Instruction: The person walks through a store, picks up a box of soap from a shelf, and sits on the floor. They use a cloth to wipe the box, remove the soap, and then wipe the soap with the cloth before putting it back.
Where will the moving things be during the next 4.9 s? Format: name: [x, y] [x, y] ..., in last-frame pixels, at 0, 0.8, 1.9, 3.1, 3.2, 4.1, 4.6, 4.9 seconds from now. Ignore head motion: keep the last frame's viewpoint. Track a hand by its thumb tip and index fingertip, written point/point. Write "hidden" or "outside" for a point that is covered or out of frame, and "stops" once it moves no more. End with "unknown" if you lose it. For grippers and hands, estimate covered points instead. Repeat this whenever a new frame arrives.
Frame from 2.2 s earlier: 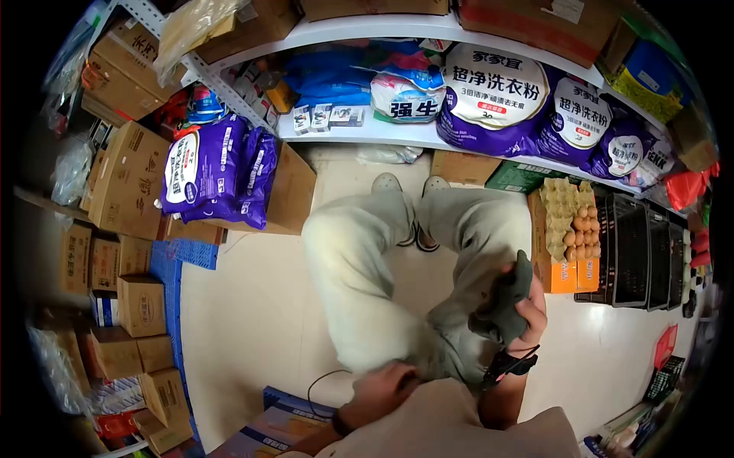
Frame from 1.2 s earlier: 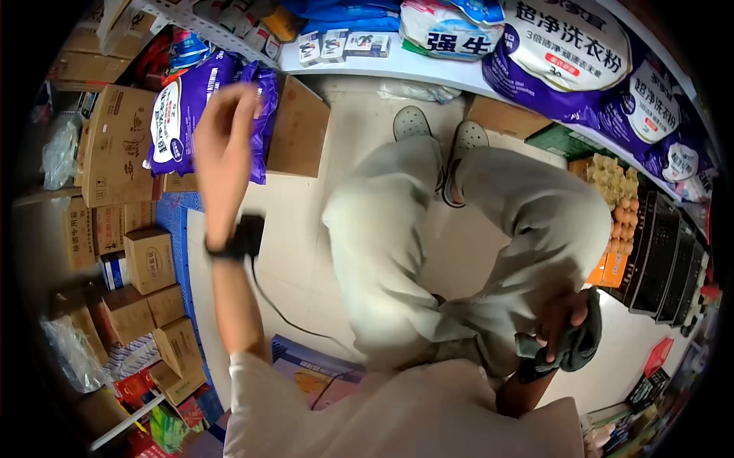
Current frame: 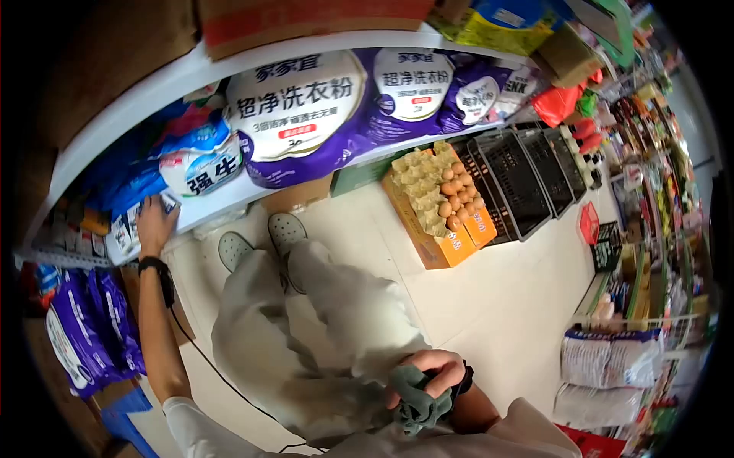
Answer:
white and blue soap box: [165, 206] outside outside outside outside outside hidden hidden
dark green cloth: [417, 397] [425, 438] outside outside outside outside outside outside
left hand: [174, 208]/[158, 199] outside/[262, 453] outside outside/[398, 455] outside outside outside outside
right hand: [428, 398]/[386, 394] [441, 439]/[391, 420] outside outside outside outside outside outside

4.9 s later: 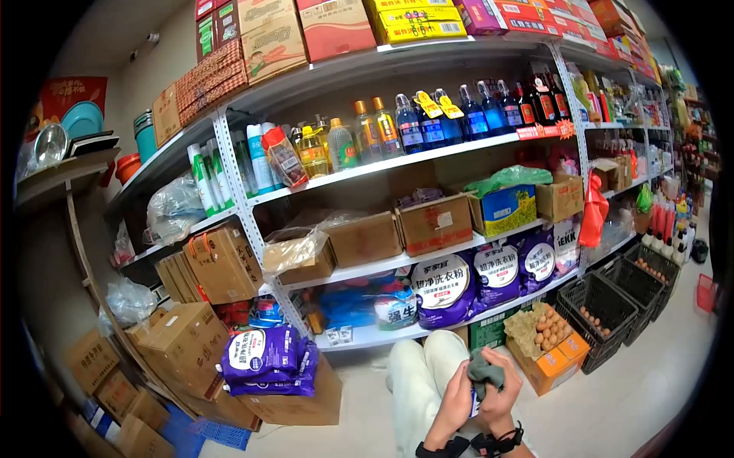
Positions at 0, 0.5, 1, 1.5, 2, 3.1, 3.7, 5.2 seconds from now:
white and blue soap box: [475, 400] [456, 386] [437, 371] [453, 371] [441, 365] [453, 374] [461, 389] [478, 383]
dark green cloth: [485, 372] [468, 378] [452, 391] [473, 370] [461, 373] [474, 373] [471, 358] [566, 372]
left hand: [466, 368]/[480, 361] [447, 362]/[463, 353] [428, 365]/[447, 355] [457, 364]/[461, 352] [442, 359]/[448, 348] [456, 371]/[456, 353] [471, 378]/[466, 365] [476, 367]/[484, 360]
right hand: [487, 375]/[485, 355] [474, 386]/[470, 362] [455, 397]/[456, 365] [473, 373]/[467, 349] [460, 372]/[456, 350] [467, 370]/[466, 349] [477, 354]/[472, 334] [591, 332]/[591, 328]

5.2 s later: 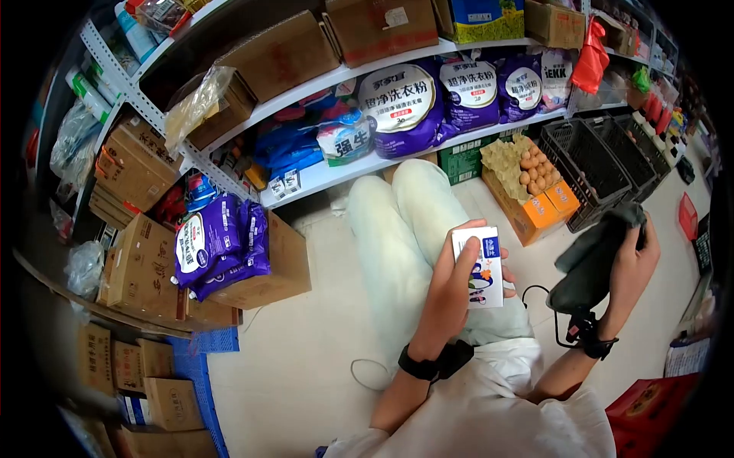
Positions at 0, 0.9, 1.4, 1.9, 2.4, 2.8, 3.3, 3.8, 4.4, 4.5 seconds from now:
white and blue soap box: [479, 267] [480, 209] [520, 248] [501, 253] [509, 255] [497, 264] [499, 265] [505, 279] [512, 269] [519, 271]
dark green cloth: [594, 261] [497, 252] [539, 255] [531, 264] [530, 271] [518, 277] [517, 290] [541, 279] [555, 277] [554, 282]
left hand: [476, 242]/[484, 223] [515, 237]/[508, 212] [533, 265]/[519, 230] [485, 241]/[491, 225] [514, 258]/[504, 215] [490, 249]/[484, 210] [520, 276]/[507, 239] [523, 279]/[502, 246] [495, 265]/[509, 253] [503, 268]/[514, 255]
right hand: [635, 218]/[631, 210] [505, 255]/[532, 202] [552, 241]/[541, 222] [548, 235]/[525, 223] [539, 259]/[534, 227] [522, 259]/[512, 220] [515, 257]/[514, 226] [534, 252]/[532, 229] [539, 267]/[541, 232] [541, 269]/[542, 232]

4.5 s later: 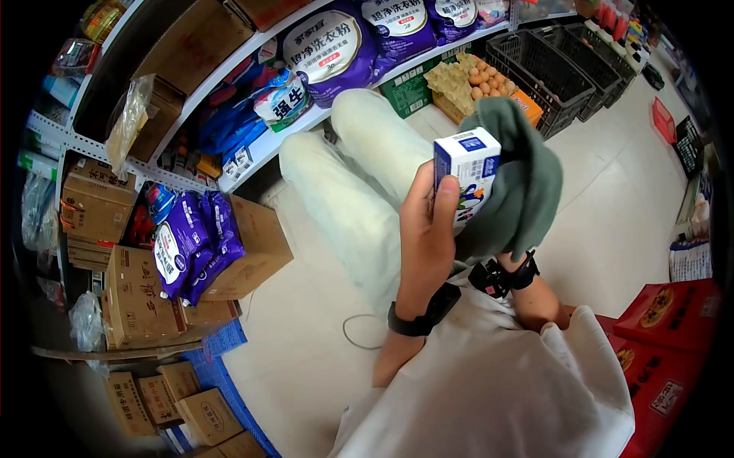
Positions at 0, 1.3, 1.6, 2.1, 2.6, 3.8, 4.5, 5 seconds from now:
white and blue soap box: [468, 175] [448, 194] [433, 166] [430, 154] hidden [451, 86] [408, 52] [313, 18]
dark green cloth: [516, 181] [513, 189] [462, 197] [493, 158] [518, 144] [462, 106] [421, 54] [332, 21]
left hand: [445, 175]/[460, 160] [423, 179]/[440, 161] [434, 176]/[424, 152] [441, 165]/[418, 135] [412, 149]/[409, 141] [292, 37]/[303, 43] [347, 42]/[364, 55] [290, 36]/[330, 32]
right hand: [493, 167]/[489, 129] [499, 175]/[493, 136] [473, 168]/[467, 126] [498, 141]/[498, 113] [524, 111]/[521, 90] [473, 84]/[462, 86] [419, 40]/[425, 42] [321, 0]/outside

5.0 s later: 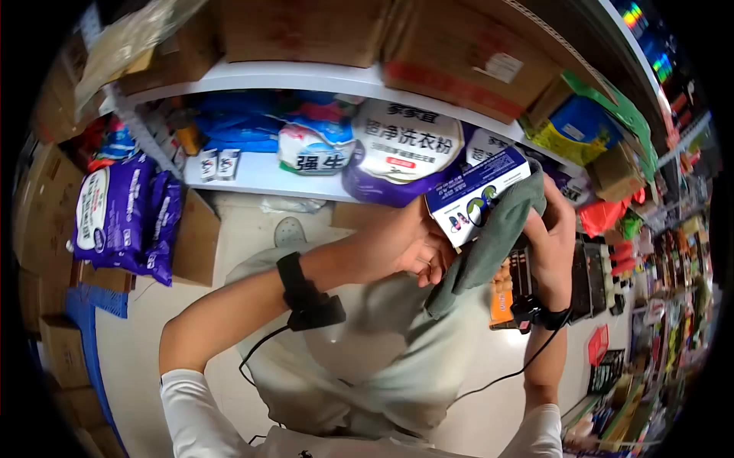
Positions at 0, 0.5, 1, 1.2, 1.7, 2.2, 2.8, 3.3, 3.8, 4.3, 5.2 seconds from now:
white and blue soap box: [476, 197] [410, 216] [332, 275] [320, 277] [331, 278] [342, 293] [359, 292] [337, 288] [339, 281] [329, 269] [345, 295]
dark green cloth: [491, 240] [442, 230] [354, 287] [355, 290] [368, 269] [368, 293] [368, 286] [377, 275] [377, 287] [368, 266] [370, 294]
left hand: [429, 181]/[466, 226] [398, 247]/[395, 207] [330, 272]/[322, 257] [312, 276]/[309, 255] [332, 291]/[334, 267] [334, 304]/[339, 280] [348, 309]/[354, 289] [326, 275]/[325, 271] [324, 271]/[330, 274] [316, 264]/[321, 264] [343, 294]/[350, 290]
right hand: [516, 211]/[514, 178] [441, 241]/[448, 197] [370, 301]/[346, 275] [370, 298]/[349, 277] [384, 261]/[375, 255] [380, 294]/[365, 280] [378, 292]/[364, 285] [394, 271]/[378, 266] [383, 278]/[374, 277] [387, 279]/[386, 266] [382, 274]/[376, 264]

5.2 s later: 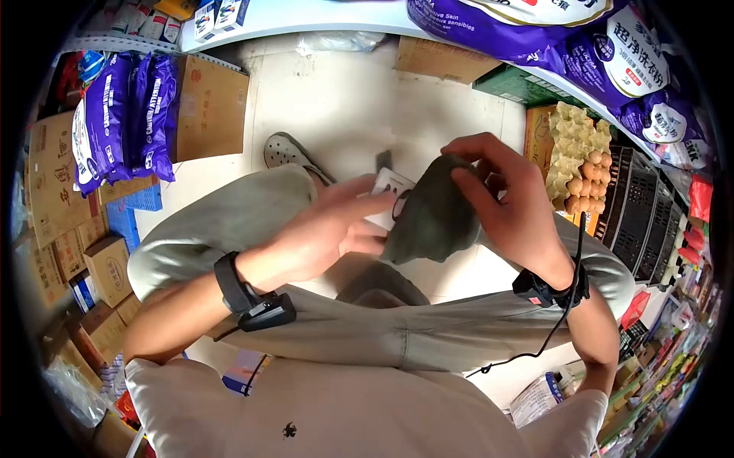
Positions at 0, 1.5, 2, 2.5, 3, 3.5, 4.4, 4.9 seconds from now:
white and blue soap box: [392, 200] [367, 226] [414, 166] [409, 179] [396, 198] [394, 195] [388, 172] [408, 181]
dark green cloth: [436, 212] [394, 221] [426, 208] [434, 217] [427, 224] [428, 220] [439, 210] [538, 118]
left hand: [387, 201]/[403, 188] [356, 172]/[402, 184] [380, 177]/[403, 192] [393, 210]/[382, 208] [401, 224]/[404, 240] [391, 222]/[399, 222] [387, 191]/[385, 185] [392, 221]/[372, 186]
right hand: [465, 177]/[456, 156] [408, 266]/[376, 212] [450, 187]/[431, 146] [465, 171]/[422, 175] [449, 186]/[420, 184] [448, 194]/[426, 184] [466, 171]/[447, 182] [584, 125]/[568, 101]

